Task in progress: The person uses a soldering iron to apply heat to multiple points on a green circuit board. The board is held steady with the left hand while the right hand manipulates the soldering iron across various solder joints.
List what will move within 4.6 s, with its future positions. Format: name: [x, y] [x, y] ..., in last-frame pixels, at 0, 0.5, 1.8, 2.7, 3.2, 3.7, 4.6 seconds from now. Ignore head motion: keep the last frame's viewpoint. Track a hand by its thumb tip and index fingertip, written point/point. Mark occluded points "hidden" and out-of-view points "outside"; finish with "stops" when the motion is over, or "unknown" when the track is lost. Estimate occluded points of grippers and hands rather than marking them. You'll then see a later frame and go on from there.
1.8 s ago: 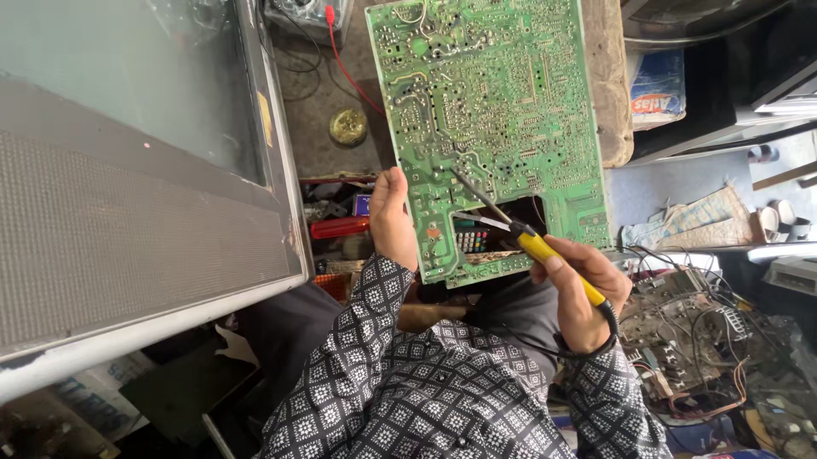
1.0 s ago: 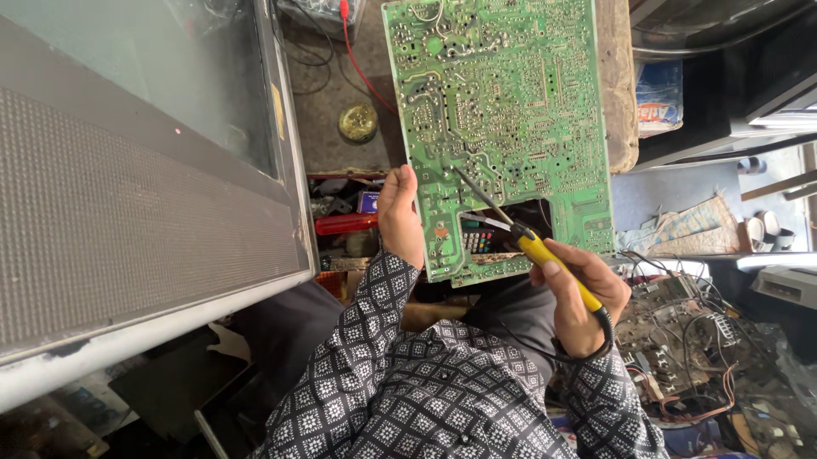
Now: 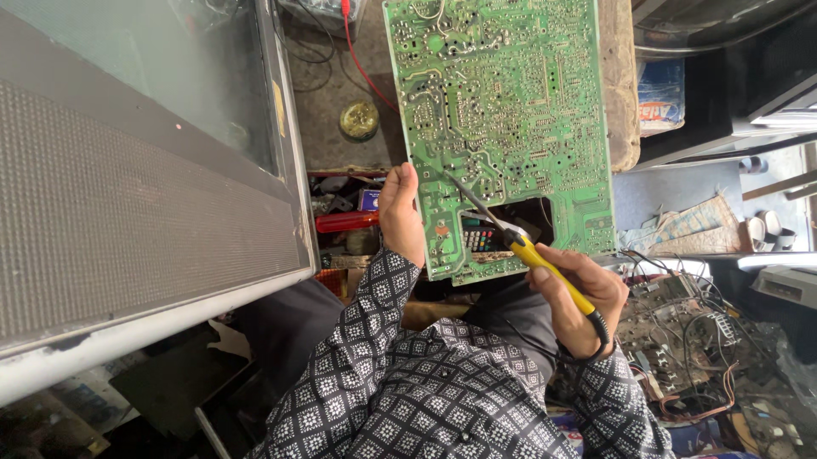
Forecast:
yellow-handled soldering iron: [523, 249] [522, 243] [520, 268] [543, 288] [567, 340] [551, 340] [508, 347]
green circuit board: [502, 129] [498, 126] [501, 139] [501, 158] [512, 186] stops
left hand: [406, 167]/[421, 175] [402, 163]/[415, 177] [420, 176]/[418, 199] [418, 195]/[408, 216] [523, 437]/[512, 404] [520, 410]/[519, 386] [493, 426]/[492, 401]
right hand: [543, 270]/[542, 248] [544, 259]/[538, 241] [534, 287]/[536, 265] [567, 319]/[571, 297] [525, 385]/[557, 368] [610, 317]/[634, 316] [560, 309]/[564, 310]

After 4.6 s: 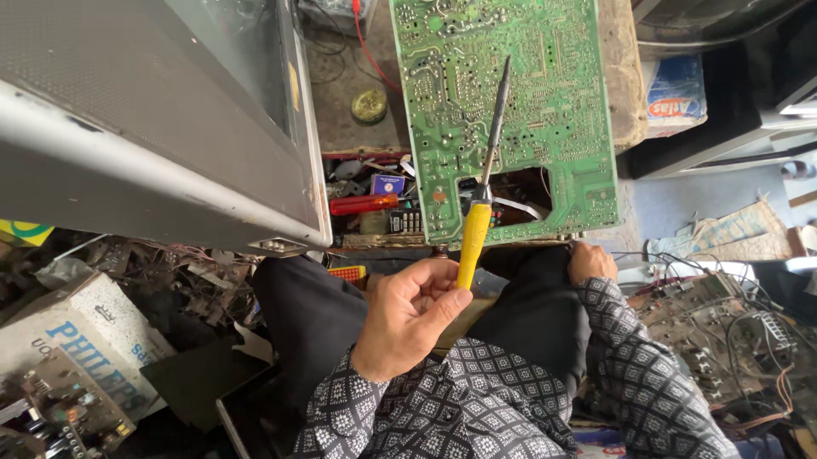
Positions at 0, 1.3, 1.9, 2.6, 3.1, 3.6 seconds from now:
yellow-handled soldering iron: [480, 213] [455, 198] [456, 188] [451, 174] [450, 170] [433, 163]
left hand: [466, 295]/[467, 277] [446, 286]/[449, 266] [446, 270]/[450, 250] [444, 256]/[448, 240] [442, 249]/[446, 231] [432, 241]/[435, 226]
right hand: [562, 241]/[568, 246] [565, 242]/[567, 248] [556, 240]/[556, 244] [553, 237]/[553, 243] [550, 228]/[550, 235] [557, 220]/[557, 220]

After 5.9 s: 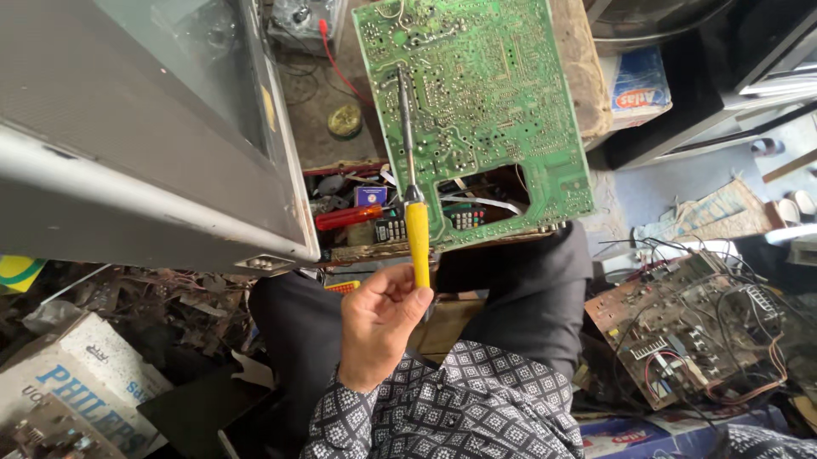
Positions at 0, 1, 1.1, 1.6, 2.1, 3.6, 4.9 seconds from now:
yellow-handled soldering iron: [416, 212] [514, 93] [514, 76] [523, 98] [493, 120] [483, 140] [500, 129]
green circuit board: [470, 113] [470, 113] [470, 113] [485, 95] stops
left hand: [426, 293]/[425, 271] [436, 151]/[430, 148] [387, 110]/[383, 115] [390, 110]/[386, 112] [376, 98]/[375, 116] [376, 106]/[376, 113] [390, 92]/[385, 110]
right hand: outside/[661, 449] [506, 133]/[506, 107] [522, 127]/[535, 81] [534, 140]/[545, 118] [518, 144]/[516, 127] [500, 150]/[499, 133] [527, 137]/[515, 125]

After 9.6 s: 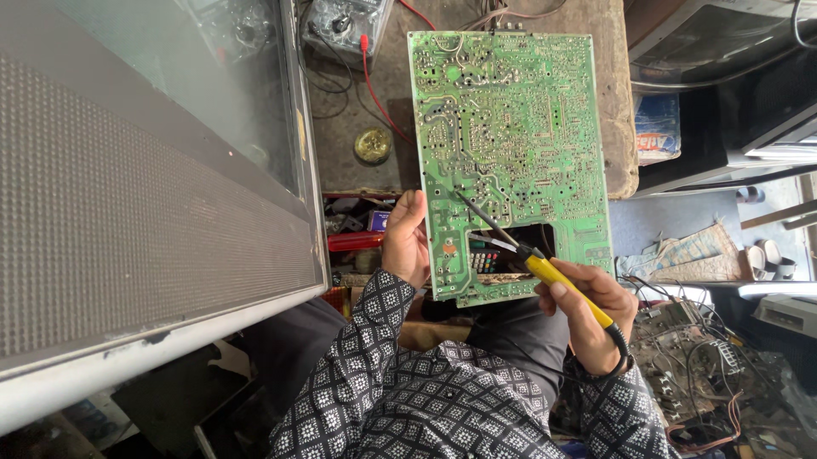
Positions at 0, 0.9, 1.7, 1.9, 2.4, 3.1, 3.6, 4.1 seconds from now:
right hand: [559, 284]/[555, 262] [560, 280]/[554, 262] [539, 287]/[544, 263] [536, 289]/[542, 264] [548, 287]/[549, 262] [555, 284]/[551, 264] [539, 297]/[543, 270] [533, 300]/[539, 270]

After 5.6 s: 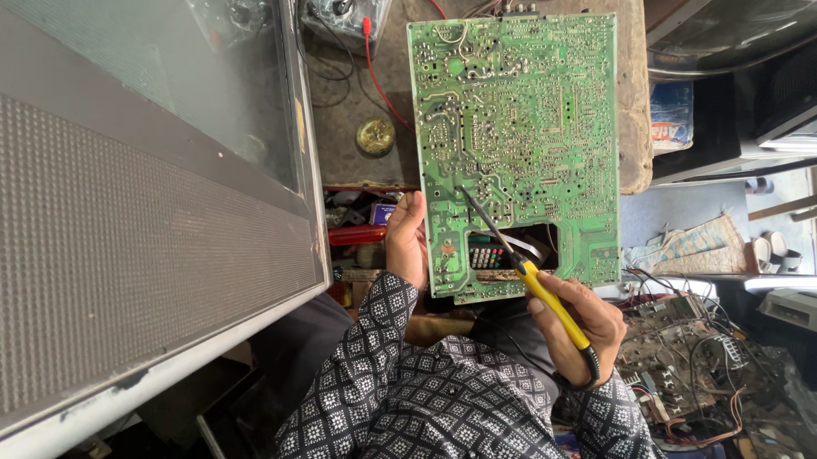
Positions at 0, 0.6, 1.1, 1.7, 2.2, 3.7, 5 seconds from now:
yellow-handled soldering iron: [530, 274] [532, 277] [532, 280] [534, 280] [542, 272] [545, 269] [552, 271]
right hand: [536, 301]/[545, 273] [539, 304]/[546, 274] [541, 306]/[547, 277] [542, 306]/[550, 277] [564, 296]/[563, 271] [564, 292]/[561, 267] [578, 290]/[565, 265]

